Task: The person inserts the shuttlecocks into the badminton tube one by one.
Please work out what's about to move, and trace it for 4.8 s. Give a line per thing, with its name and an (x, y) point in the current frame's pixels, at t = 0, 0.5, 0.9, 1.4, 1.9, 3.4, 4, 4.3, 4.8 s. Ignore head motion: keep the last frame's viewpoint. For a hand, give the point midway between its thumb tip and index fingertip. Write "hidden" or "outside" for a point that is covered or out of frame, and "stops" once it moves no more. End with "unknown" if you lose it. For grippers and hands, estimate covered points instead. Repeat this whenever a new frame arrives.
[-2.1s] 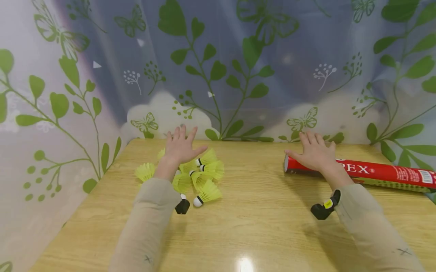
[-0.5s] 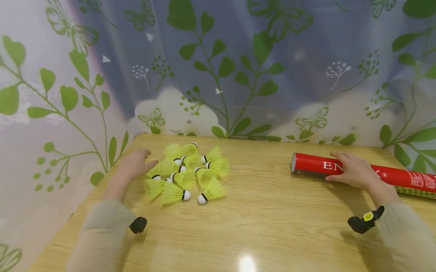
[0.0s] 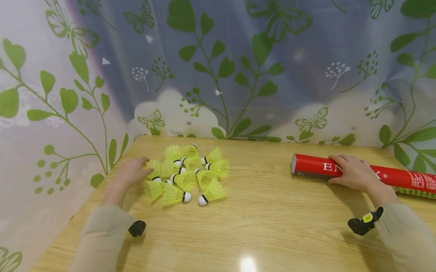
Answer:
red badminton tube: (369, 175) (370, 175) (370, 176) (370, 175) (366, 173) (345, 165) stops
yellow shuttlecock: (154, 171) (151, 172) (146, 172) (147, 165) (169, 155) (231, 143) (256, 143) (262, 144) (268, 147)
left hand: (156, 162) (152, 163) (145, 164) (148, 158) (166, 149) (225, 140) (247, 142) (255, 143) (261, 146)
right hand: (322, 167) (323, 169) (322, 169) (323, 167) (321, 164) (306, 158) stops

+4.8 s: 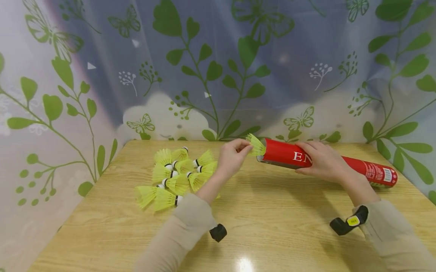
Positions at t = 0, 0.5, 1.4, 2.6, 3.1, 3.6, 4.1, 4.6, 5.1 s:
yellow shuttlecock: (257, 147) (257, 149) (260, 148) (261, 151) stops
left hand: (251, 146) (254, 149) (261, 149) (252, 149) (256, 155) (246, 154) (224, 164) (215, 178) (211, 185)

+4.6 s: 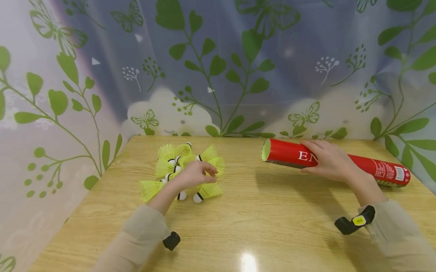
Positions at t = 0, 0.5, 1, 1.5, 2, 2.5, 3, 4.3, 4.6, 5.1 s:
yellow shuttlecock: (208, 192) (205, 193) (213, 192) (234, 181) (242, 159) (250, 143) (253, 142) (257, 147) (257, 147) (260, 148)
left hand: (218, 174) (214, 181) (216, 180) (230, 170) (234, 152) (239, 141) (241, 142) (249, 152) (250, 152) (256, 155)

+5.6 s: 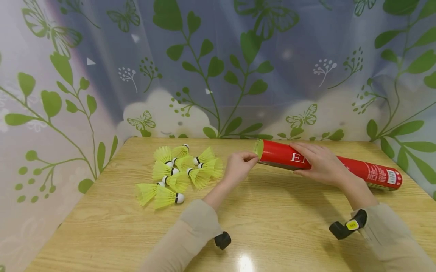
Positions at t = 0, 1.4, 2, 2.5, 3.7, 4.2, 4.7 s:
yellow shuttlecock: (147, 193) (147, 193) (147, 193) (147, 193) (149, 193) (144, 191) (144, 175)
left hand: (257, 157) (257, 155) (227, 150) (193, 155) (145, 182) (143, 181) (140, 166)

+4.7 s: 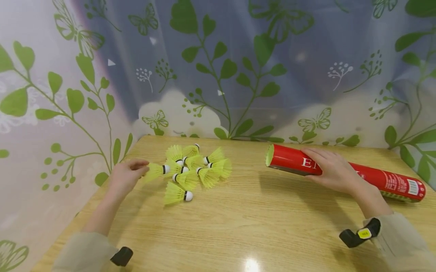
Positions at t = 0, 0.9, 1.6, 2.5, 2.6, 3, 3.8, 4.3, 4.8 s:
yellow shuttlecock: (156, 171) (200, 161) (239, 158) (257, 161) (259, 161) (264, 160) (263, 161) (265, 160) (265, 157)
left hand: (153, 163) (196, 154) (232, 154) (252, 155) (253, 155) (259, 156) (259, 159) (262, 159) (263, 158)

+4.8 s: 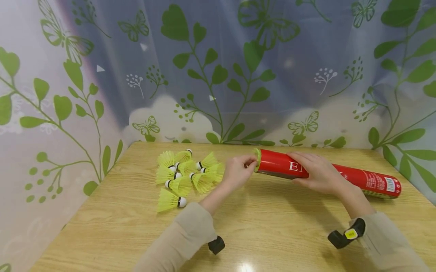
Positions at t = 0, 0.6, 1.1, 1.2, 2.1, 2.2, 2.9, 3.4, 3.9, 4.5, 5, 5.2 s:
yellow shuttlecock: (170, 201) (170, 201) (170, 201) (170, 201) (170, 201) (170, 201) (170, 201) (170, 201) (170, 201) (167, 200) (164, 195) (166, 189)
left hand: (256, 161) (259, 163) (258, 165) (258, 165) (252, 163) (248, 162) (208, 165) (185, 169) (165, 179) (165, 190) (161, 185) (163, 180)

